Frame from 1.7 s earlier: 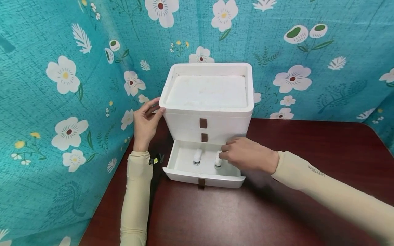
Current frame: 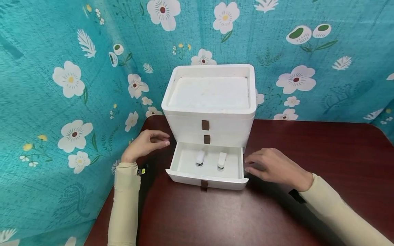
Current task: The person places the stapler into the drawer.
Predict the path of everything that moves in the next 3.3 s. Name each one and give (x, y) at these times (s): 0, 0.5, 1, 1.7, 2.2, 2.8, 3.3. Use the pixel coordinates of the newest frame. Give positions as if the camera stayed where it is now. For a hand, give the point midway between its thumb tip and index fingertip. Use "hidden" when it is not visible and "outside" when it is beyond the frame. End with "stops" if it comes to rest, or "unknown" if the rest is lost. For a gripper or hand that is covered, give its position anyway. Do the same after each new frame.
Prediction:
white plastic drawer with brown pull tab: (207, 171) (207, 171) (207, 171) (207, 171) (208, 164) (208, 154) (209, 151)
left hand: (172, 140) (173, 158) (174, 168) (174, 172) (176, 164) (179, 149) (180, 144)
right hand: (250, 169) (248, 177) (249, 183) (249, 184) (247, 173) (247, 158) (248, 150)

